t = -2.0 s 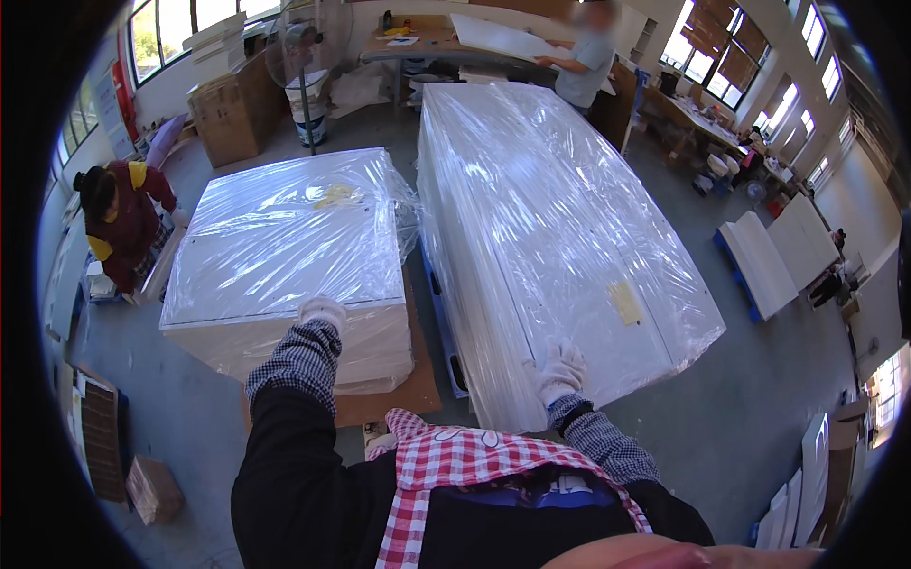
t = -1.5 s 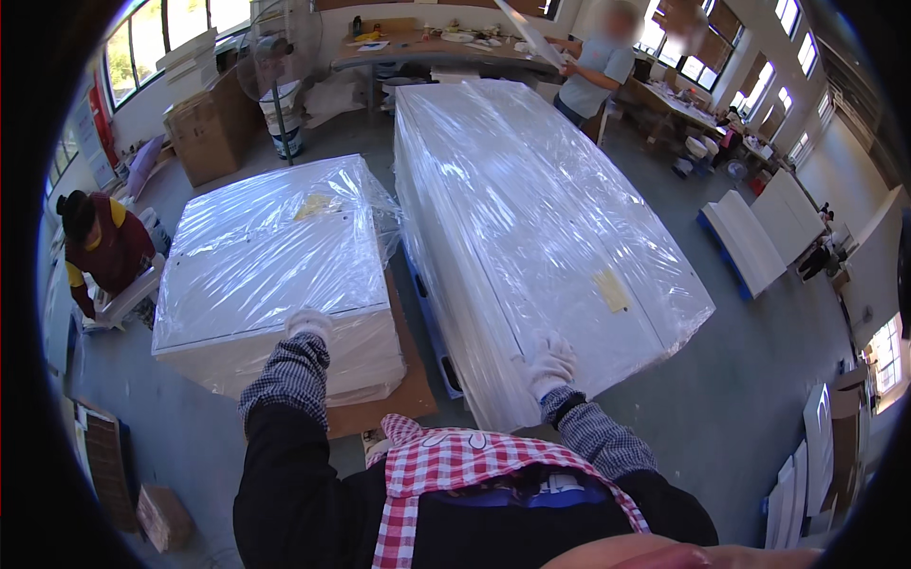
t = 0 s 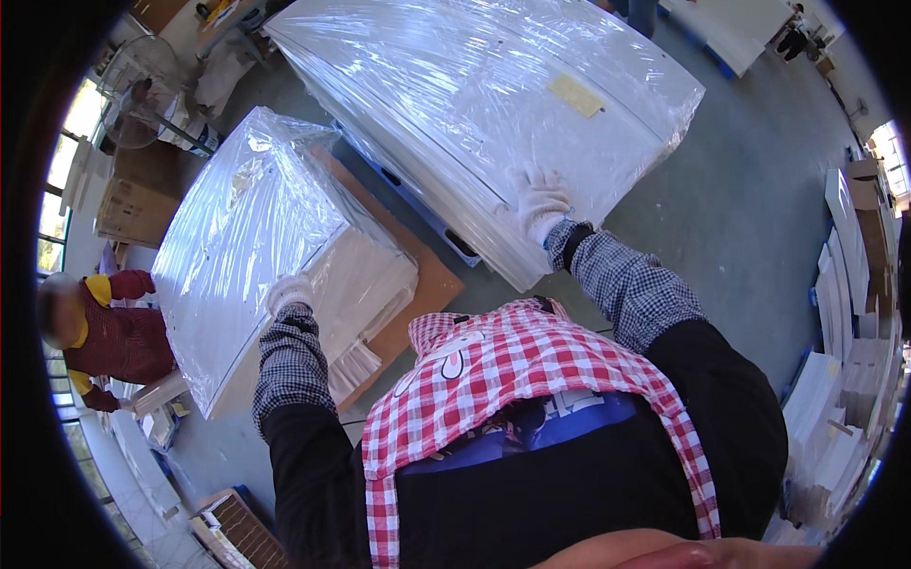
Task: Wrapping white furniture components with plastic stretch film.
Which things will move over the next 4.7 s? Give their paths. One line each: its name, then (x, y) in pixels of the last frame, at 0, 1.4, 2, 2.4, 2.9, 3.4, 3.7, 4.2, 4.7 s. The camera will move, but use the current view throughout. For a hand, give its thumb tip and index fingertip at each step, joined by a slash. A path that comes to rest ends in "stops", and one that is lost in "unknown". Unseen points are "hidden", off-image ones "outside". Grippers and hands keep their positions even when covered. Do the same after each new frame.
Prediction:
left hand: (295, 276)/(292, 281) (301, 270)/(289, 282) (302, 281)/(296, 277) (286, 258)/(276, 264) (290, 251)/(279, 249) (295, 255)/(283, 247) stops
right hand: (502, 208)/(517, 170) (502, 205)/(518, 165) (519, 200)/(528, 171) (569, 251)/(573, 247) (560, 357)/(563, 363) (529, 372)/(534, 377) (528, 382)/(533, 386) (519, 379)/(526, 381) (511, 370)/(520, 372)

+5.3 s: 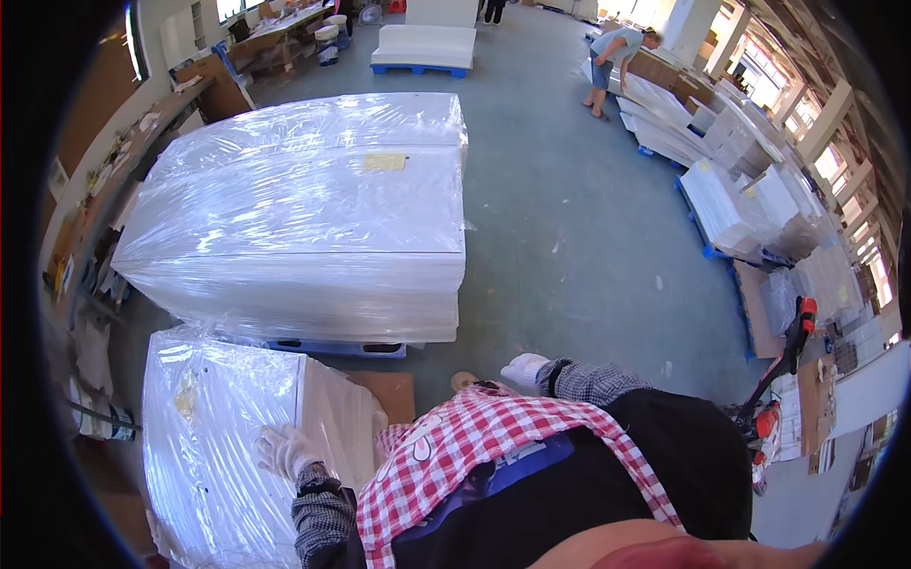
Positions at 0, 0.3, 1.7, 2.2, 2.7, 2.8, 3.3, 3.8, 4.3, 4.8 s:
right hand: (506, 372)/(512, 375) (504, 386)/(510, 385) (487, 386)/(499, 386) (488, 385)/(501, 387) (489, 388)/(499, 389) (489, 386)/(500, 387) (487, 387)/(500, 389) (489, 384)/(503, 388) (503, 389)/(504, 387) (495, 383)/(497, 383)

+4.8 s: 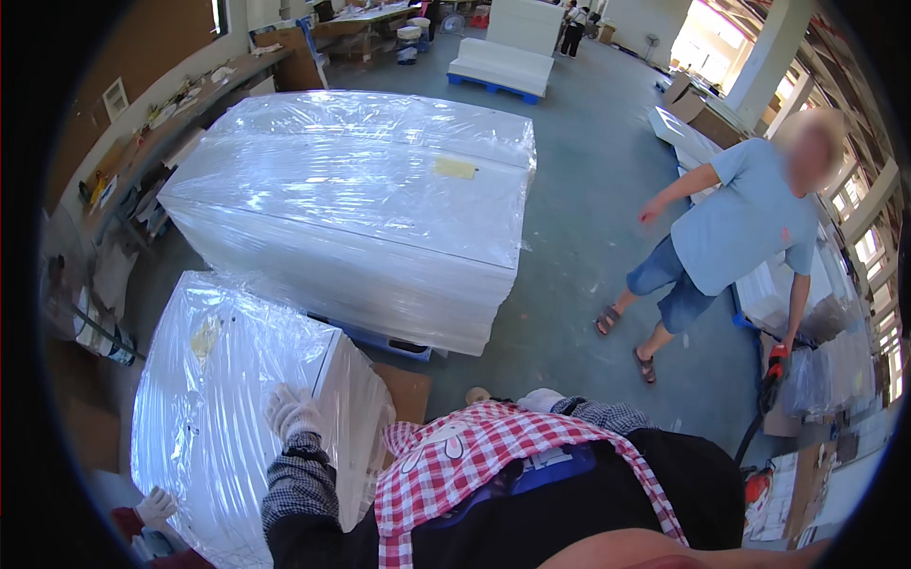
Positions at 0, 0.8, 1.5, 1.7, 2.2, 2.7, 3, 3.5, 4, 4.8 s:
left hand: (302, 392)/(283, 392) (301, 387)/(284, 384) (298, 389)/(276, 384) (297, 392)/(276, 389) (297, 395)/(277, 389) (298, 395)/(278, 389) (297, 394)/(278, 387) (304, 411)/(281, 402) (318, 433)/(298, 424) (317, 443)/(298, 434)
right hand: (521, 408)/(522, 409) (510, 393)/(511, 395) (525, 403)/(522, 404) (522, 402)/(521, 405) (518, 410)/(520, 410) (521, 406)/(522, 406) (523, 405)/(525, 404) (532, 415)/(534, 412) (529, 426)/(532, 423) (531, 437)/(534, 434)

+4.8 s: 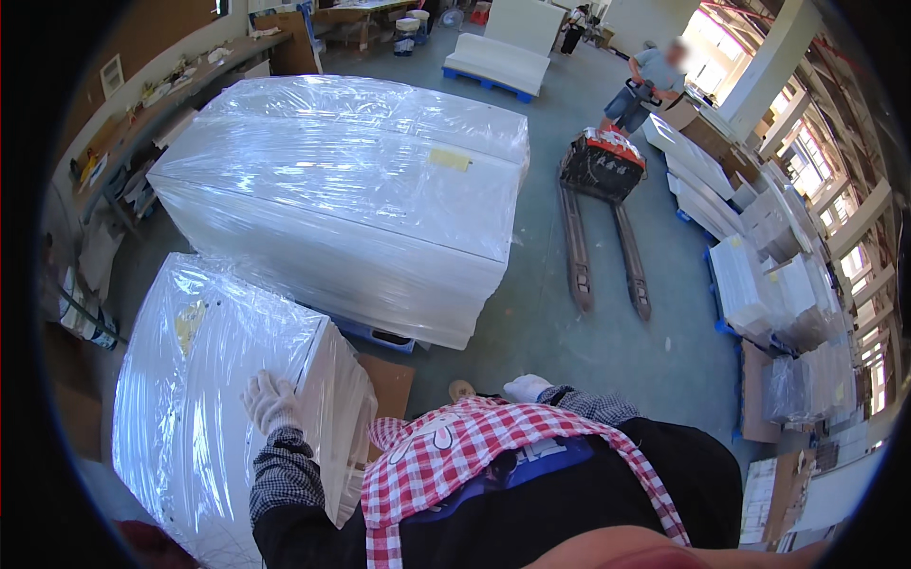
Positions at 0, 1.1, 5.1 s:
right hand: (509, 394)/(512, 394) (510, 406)/(512, 402) (264, 412)/(241, 398)

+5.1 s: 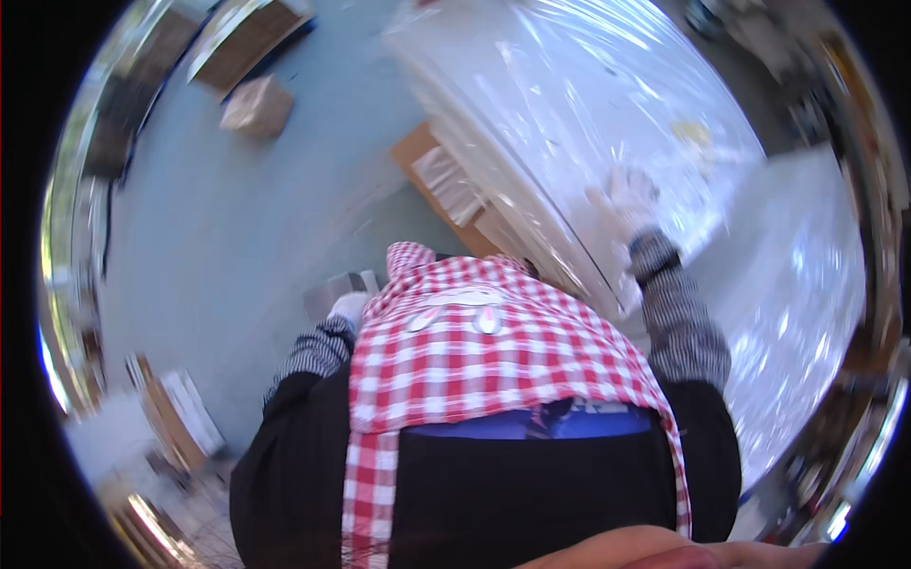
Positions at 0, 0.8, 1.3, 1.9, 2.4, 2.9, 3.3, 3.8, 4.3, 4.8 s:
white knit work glove: hidden (378, 266) (495, 92) hidden hidden (495, 20) outside outside outside outside
right hand: (589, 187)/(613, 165) (394, 184)/(403, 199) (473, 76)/(484, 93) (485, 39)/(497, 53) (515, 34)/(528, 51) (522, 1)/(530, 21) outside outside outside outside

